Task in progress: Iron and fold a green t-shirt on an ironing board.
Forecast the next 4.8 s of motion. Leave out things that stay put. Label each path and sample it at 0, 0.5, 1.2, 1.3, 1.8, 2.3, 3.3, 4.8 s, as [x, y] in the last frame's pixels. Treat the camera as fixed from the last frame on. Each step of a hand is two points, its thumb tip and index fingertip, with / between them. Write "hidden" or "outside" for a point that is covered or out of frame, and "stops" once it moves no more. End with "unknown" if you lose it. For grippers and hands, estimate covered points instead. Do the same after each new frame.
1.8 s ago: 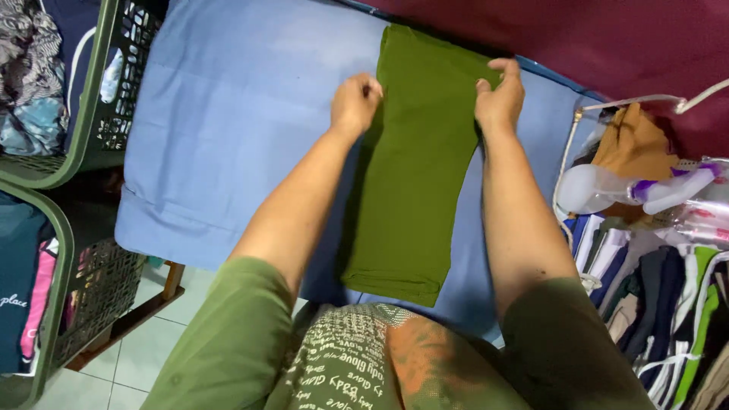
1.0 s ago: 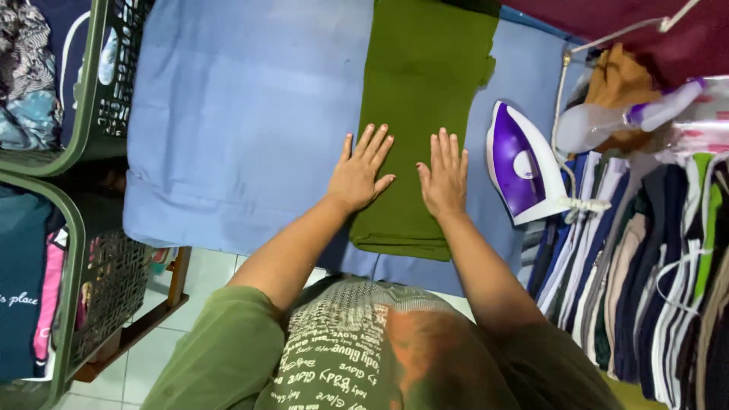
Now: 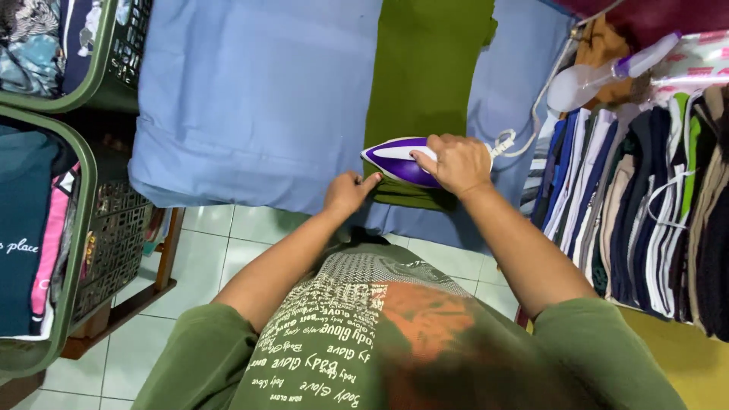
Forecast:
purple and white iron: [415, 161] [413, 165] [416, 149] [413, 151] [410, 150] [441, 129] [413, 72] [550, 150]
left hand: [377, 177]/[360, 192] [368, 188]/[359, 196] [378, 209]/[380, 189] [378, 211]/[380, 190] [378, 201]/[374, 192] [410, 187]/[391, 140] [408, 185]/[393, 137] [370, 193]/[404, 167]
right hand: [413, 153]/[435, 151] [410, 157]/[430, 155] [412, 132]/[433, 134] [408, 134]/[430, 133] [406, 137]/[431, 139] [446, 110]/[466, 113] [403, 64]/[429, 57] [455, 211]/[462, 164]

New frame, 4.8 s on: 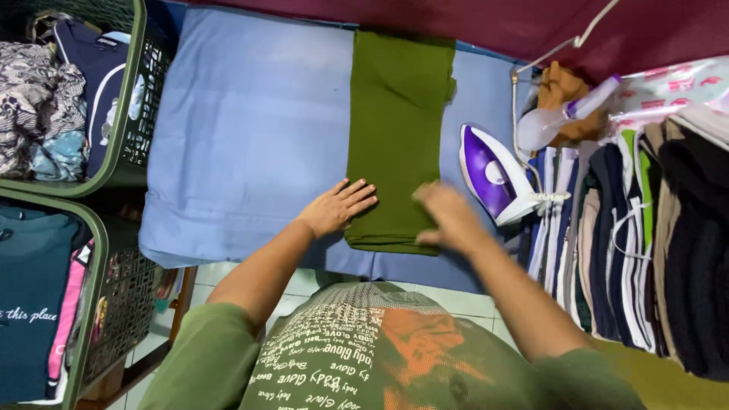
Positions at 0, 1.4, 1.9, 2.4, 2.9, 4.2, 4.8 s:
olive green t-shirt: [398, 139] [395, 140] [389, 161] [389, 161] [389, 161] [393, 151] [386, 165]
purple and white iron: [496, 174] [496, 174] [481, 167] [390, 121] [393, 113] [492, 161] [492, 161]
left hand: [348, 225]/[375, 198] [359, 233]/[355, 228] [354, 199]/[344, 191] [350, 209]/[347, 208] [349, 218]/[344, 221] [367, 228]/[381, 210] [365, 232]/[372, 230]
right hand: [425, 234]/[424, 190] [409, 251]/[405, 236] [476, 152]/[502, 149] [377, 119]/[402, 113] [383, 111]/[408, 106] [400, 239]/[399, 205] [392, 258]/[381, 232]

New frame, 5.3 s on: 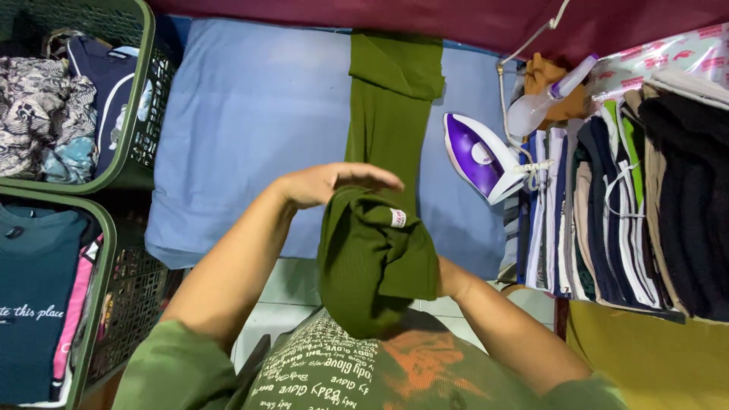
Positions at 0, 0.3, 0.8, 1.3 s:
olive green t-shirt: [382, 211] [381, 219] [390, 182] [371, 144]
left hand: [364, 212]/[397, 186] [394, 199]/[406, 196] [372, 242]/[383, 252] [339, 176]/[361, 192]
right hand: [397, 279]/[386, 255] [402, 291]/[383, 259] [417, 180]/[391, 150] [397, 79]/[392, 86]

